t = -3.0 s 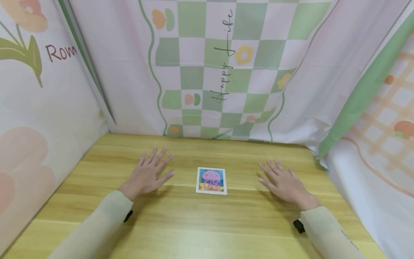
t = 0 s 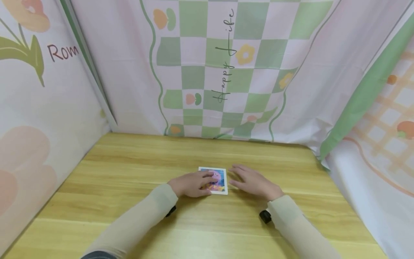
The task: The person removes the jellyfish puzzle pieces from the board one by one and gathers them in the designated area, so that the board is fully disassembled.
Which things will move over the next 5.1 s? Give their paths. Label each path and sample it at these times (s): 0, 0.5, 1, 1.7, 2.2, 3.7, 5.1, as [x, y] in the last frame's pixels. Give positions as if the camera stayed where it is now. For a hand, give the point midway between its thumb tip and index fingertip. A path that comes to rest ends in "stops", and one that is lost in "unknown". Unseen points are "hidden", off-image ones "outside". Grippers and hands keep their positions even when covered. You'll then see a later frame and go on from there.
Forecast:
blue corner puzzle piece with pink patch: [220, 174] [220, 174] [220, 174] [221, 174] [221, 174] [243, 170] [277, 172]
right hand: [238, 175] [232, 175] [231, 175] [230, 175] [231, 175] [251, 169] [285, 171]

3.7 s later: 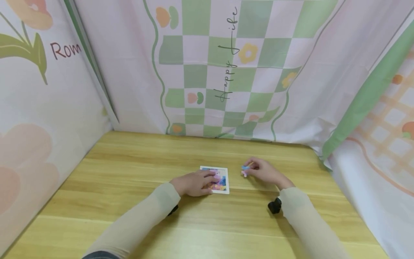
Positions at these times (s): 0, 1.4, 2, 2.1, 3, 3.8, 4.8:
blue corner puzzle piece with pink patch: [245, 170] [280, 172] stops
right hand: [253, 169] [287, 171] [287, 169] [287, 168] [244, 166] [226, 172] [224, 170]

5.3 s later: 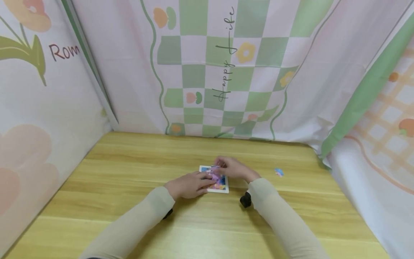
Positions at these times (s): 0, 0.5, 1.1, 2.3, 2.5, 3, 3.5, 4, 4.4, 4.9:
pink jellyfish head puzzle piece: [215, 169] [239, 168] [263, 169] [266, 170] stops
right hand: [223, 169] [248, 166] [272, 167] [274, 169] [274, 169] [271, 167] [252, 165] [227, 168] [218, 171] [216, 172]

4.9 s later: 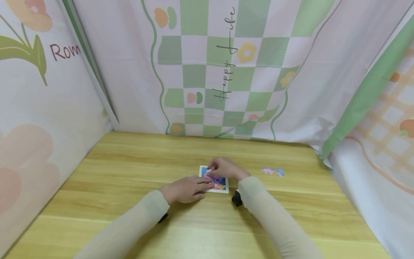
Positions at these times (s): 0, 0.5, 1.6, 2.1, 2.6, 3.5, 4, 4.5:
blue corner puzzle piece with pink tab: [204, 171] [205, 172] [205, 171] [209, 168] [234, 166] [256, 168] stops
right hand: [216, 172] [216, 172] [215, 171] [218, 168] [242, 165] [264, 166] stops

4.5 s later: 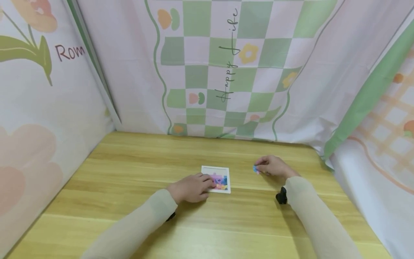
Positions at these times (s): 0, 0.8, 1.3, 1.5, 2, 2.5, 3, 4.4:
purple and dark blue edge puzzle piece: [223, 180] [223, 180] [223, 180] [224, 180] [224, 179] [224, 178] [225, 177] [269, 179]
right hand: [264, 166] [248, 169] [235, 176] [233, 178] [232, 179] [232, 179] [232, 178] [278, 178]

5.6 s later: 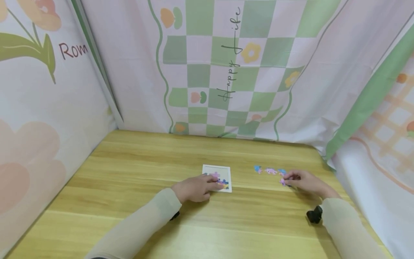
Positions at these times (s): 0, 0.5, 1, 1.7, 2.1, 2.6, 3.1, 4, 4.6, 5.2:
pink and purple jellyfish body puzzle piece: [217, 177] [217, 177] [217, 177] [217, 177] [217, 177] [217, 177] [216, 178] [217, 177] [221, 173] [249, 175]
right hand: [292, 181] [292, 180] [293, 174] [271, 171] [253, 171] [233, 173] [226, 176] [226, 176] [228, 173] [256, 173]

